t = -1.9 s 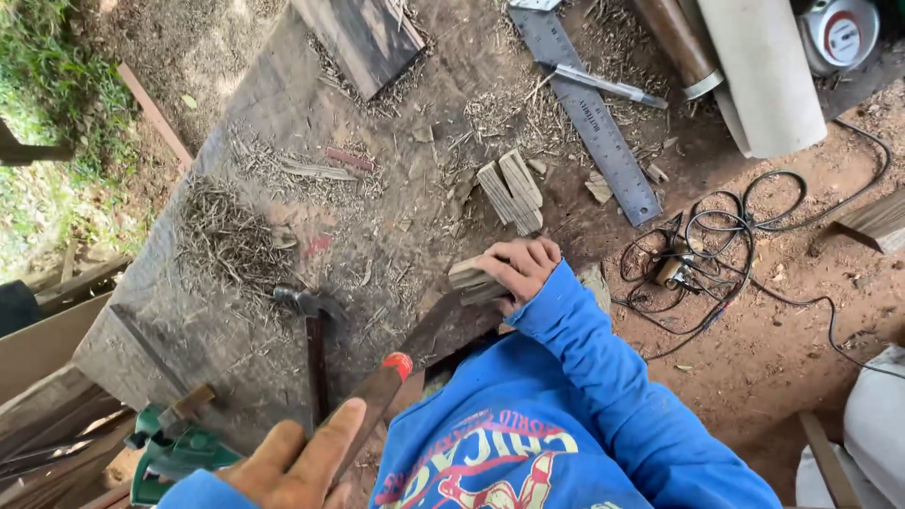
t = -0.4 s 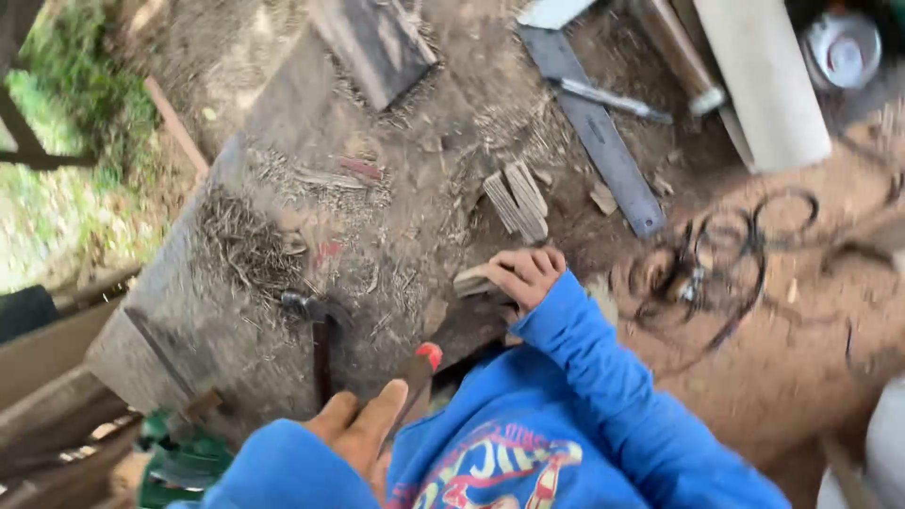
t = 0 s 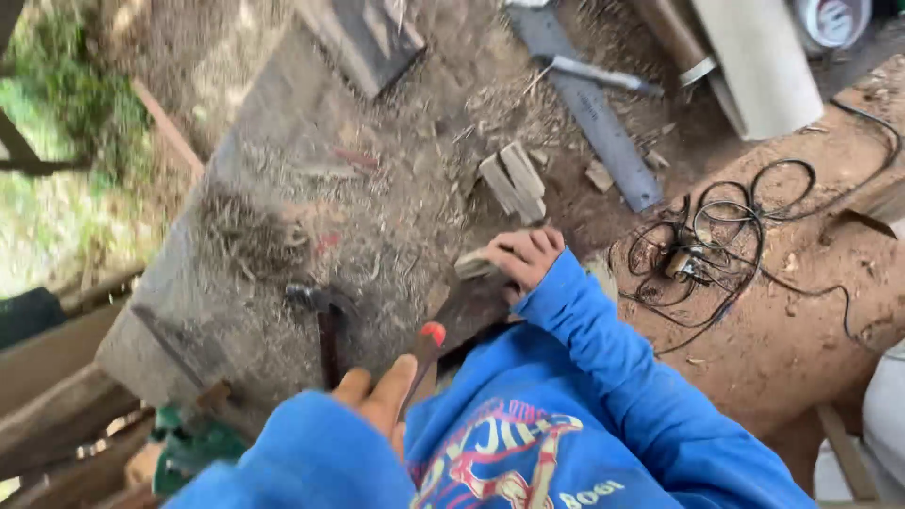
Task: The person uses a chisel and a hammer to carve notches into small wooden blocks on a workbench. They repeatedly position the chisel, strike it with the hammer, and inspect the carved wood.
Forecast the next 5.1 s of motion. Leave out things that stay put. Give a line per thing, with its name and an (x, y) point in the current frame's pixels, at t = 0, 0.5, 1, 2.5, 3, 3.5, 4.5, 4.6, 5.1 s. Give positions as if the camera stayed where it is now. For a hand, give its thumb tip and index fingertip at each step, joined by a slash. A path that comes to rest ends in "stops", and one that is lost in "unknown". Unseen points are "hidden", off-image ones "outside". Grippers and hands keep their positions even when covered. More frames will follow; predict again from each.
wood-handled chisel with red band: (431, 336) (433, 334) hidden hidden hidden (500, 395) (398, 320) (403, 307) (398, 280)
small notched wooden block: (478, 264) (477, 259) (542, 318) (508, 296) (503, 295) (505, 298) (508, 295) (510, 299) (495, 337)
right hand: (509, 303)/(486, 267) (504, 299)/(481, 262) (574, 336)/(544, 310) (519, 298)/(528, 302) (512, 296)/(515, 303) (516, 300)/(523, 309) (503, 330)/(531, 256) (505, 331)/(525, 265) (502, 348)/(511, 307)

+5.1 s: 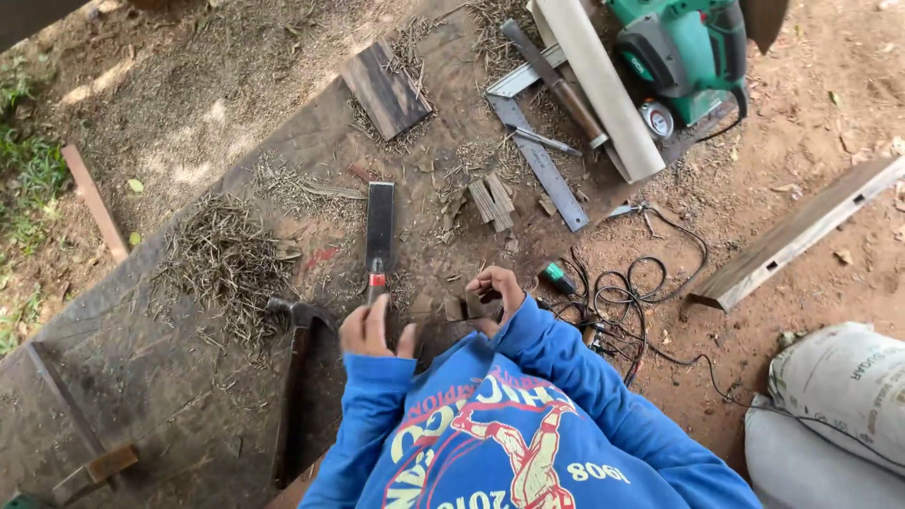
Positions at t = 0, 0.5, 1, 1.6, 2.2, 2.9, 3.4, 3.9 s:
small notched wooden block: (468, 307) (469, 323) (474, 333) (476, 333) (473, 326) (468, 309) (463, 304) (464, 302)
left hand: (403, 328)/(375, 294) (461, 336)/(458, 303) (466, 346)/(463, 312) (467, 346)/(458, 320) (452, 330)/(451, 315) (457, 331)/(448, 290) (449, 327)/(438, 270) (433, 301)/(442, 284)
right hand: (472, 319)/(483, 277) (478, 341)/(495, 311) (501, 367)/(471, 295) (483, 368)/(470, 300) (462, 342)/(470, 295) (459, 333)/(468, 299) (459, 340)/(455, 293) (463, 338)/(458, 297)

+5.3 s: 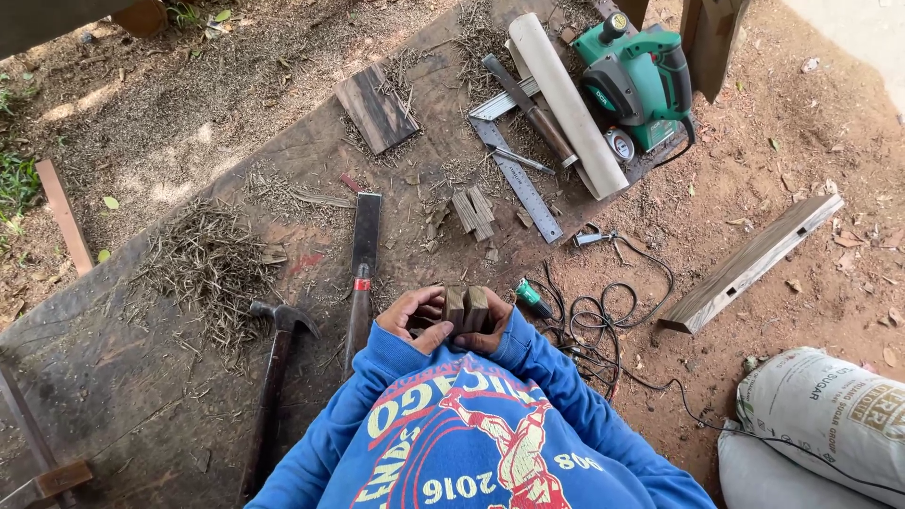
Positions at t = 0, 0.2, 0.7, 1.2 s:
small notched wooden block: (465, 310) (468, 311) (468, 312) (453, 292)
left hand: (446, 325)/(441, 291) (449, 329)/(445, 294) (449, 331)/(447, 299) (396, 325)/(370, 305)
right hand: (460, 341)/(455, 301) (461, 341)/(459, 306) (460, 339)/(462, 307) (449, 314)/(457, 299)

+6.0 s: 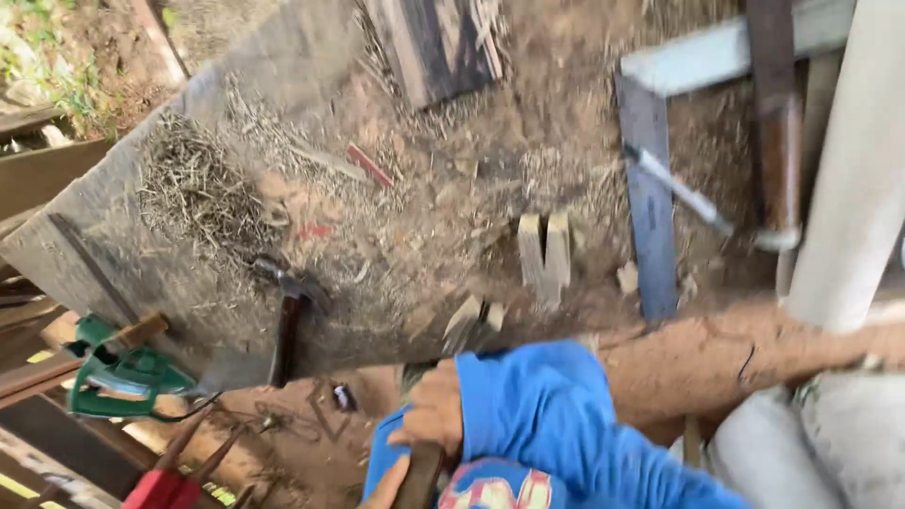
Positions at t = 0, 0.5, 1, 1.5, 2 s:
wood-handled chisel with red band: (423, 458) (420, 423) (422, 428) (416, 435) (415, 432)
small notched wooden block: (474, 322) (474, 322) (467, 338) stops
right hand: (412, 460)/(407, 441) (430, 432)/(426, 397) (482, 343)/(500, 341) stops

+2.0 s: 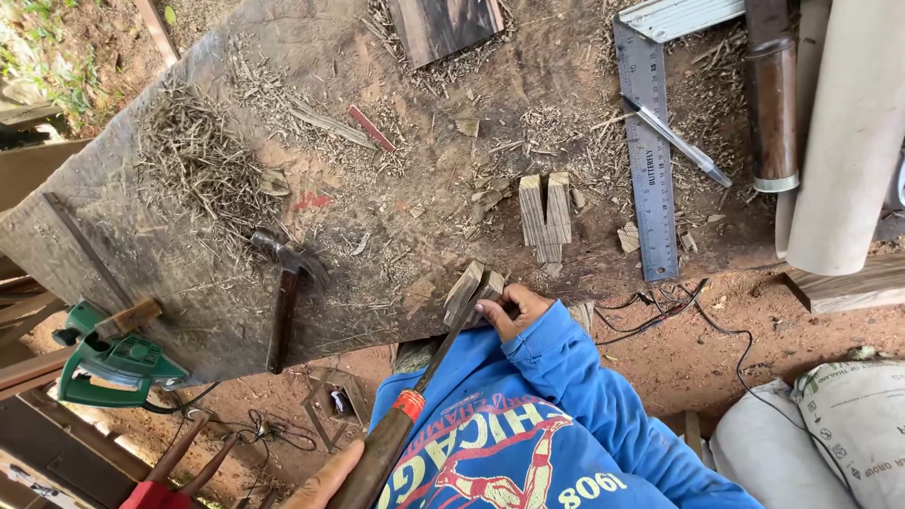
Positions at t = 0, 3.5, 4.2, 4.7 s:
wood-handled chisel with red band: (409, 404) hidden (355, 272) (375, 327)
small notched wooden block: (472, 294) (482, 277) (467, 381) (466, 421)
right hand: (480, 305)/(500, 309) (480, 291)/(510, 275) (474, 392)/(479, 368) (438, 476)/(472, 472)

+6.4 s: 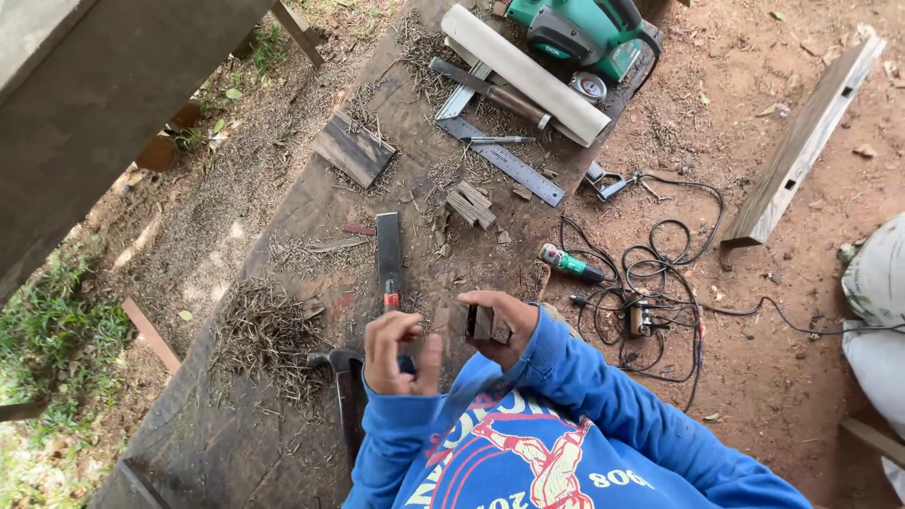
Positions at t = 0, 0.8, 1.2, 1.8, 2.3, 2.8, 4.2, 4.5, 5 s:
small notched wooden block: (481, 322) (481, 326) (471, 324) (482, 326) (487, 323) (476, 331) (480, 328) (504, 311) (546, 275)
left hand: (433, 333)/(419, 314) (458, 339)/(453, 330) (473, 341)/(449, 321) (448, 345)/(433, 321) (454, 352)/(450, 344) (469, 356)/(443, 312) (445, 320)/(446, 302) (457, 276)/(439, 265) (473, 233)/(436, 186)
right hand: (477, 346)/(465, 301) (480, 346)/(484, 302) (476, 334)/(490, 322) (469, 337)/(495, 326) (469, 370)/(500, 318) (507, 324)/(488, 297) (501, 315)/(479, 291) (507, 328)/(500, 287) (554, 297)/(550, 256)

